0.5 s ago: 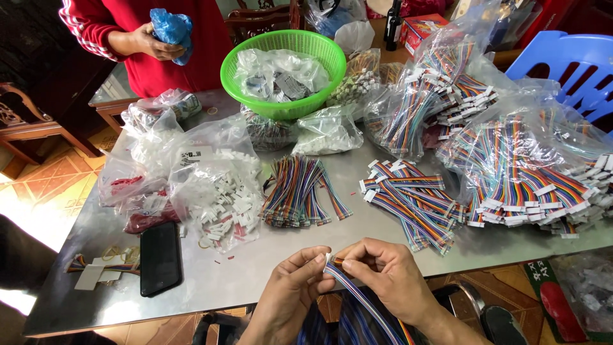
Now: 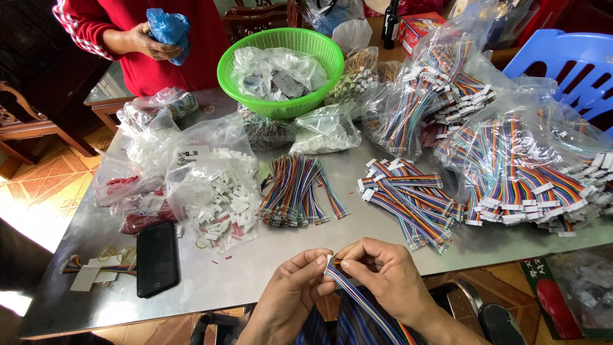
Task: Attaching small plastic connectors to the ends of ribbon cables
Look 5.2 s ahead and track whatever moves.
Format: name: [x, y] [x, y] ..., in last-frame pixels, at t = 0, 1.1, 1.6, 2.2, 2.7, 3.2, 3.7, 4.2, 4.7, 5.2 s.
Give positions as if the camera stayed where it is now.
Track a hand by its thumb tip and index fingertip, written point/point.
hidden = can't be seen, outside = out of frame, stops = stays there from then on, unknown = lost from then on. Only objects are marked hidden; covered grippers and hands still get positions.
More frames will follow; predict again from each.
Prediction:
rainbow ribbon cable with white connector: [367, 301] [343, 272] [339, 266] hidden hidden [401, 184] stops
rainbow ribbon cable with split strands: [331, 193] [331, 193] [331, 193] [328, 187] [342, 188] [339, 234] [335, 235] [334, 238] [329, 230] [338, 241]
left hand: [324, 260]/[331, 256] [334, 266]/[331, 255] [329, 261]/[328, 256] [331, 250]/[310, 209] [329, 246]/[308, 210] [342, 273]/[340, 278] [333, 275]/[331, 281] [330, 277]/[329, 285] [327, 272]/[327, 281] [332, 280]/[329, 288]
right hand: [342, 264]/[342, 270] [341, 263]/[343, 275] [336, 263]/[337, 271] [327, 205]/[338, 194] [352, 191]/[348, 180] [343, 261]/[337, 243] [332, 271]/[333, 272] [338, 260]/[327, 244] [331, 269]/[332, 273] [338, 250]/[330, 252]

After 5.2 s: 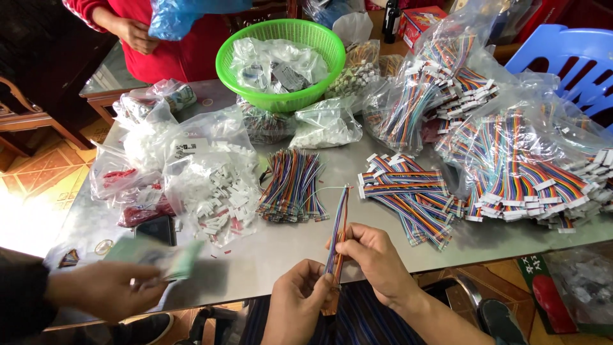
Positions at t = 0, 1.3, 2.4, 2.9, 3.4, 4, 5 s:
rainbow ribbon cable with split strands: [338, 236] [320, 246] [337, 234] [337, 234] [341, 237] [356, 269] [352, 293]
left hand: [331, 275]/[328, 282] [319, 282]/[319, 288] [330, 278]/[329, 284] [330, 277]/[326, 285] [335, 284]/[330, 291] [347, 315]/[341, 320] [335, 261]/[335, 271]
right hand: [338, 245]/[329, 247] [339, 216]/[325, 202] [321, 264]/[321, 265] [322, 268]/[321, 265] [325, 264]/[328, 266] [345, 239]/[351, 240] [332, 271]/[343, 285]

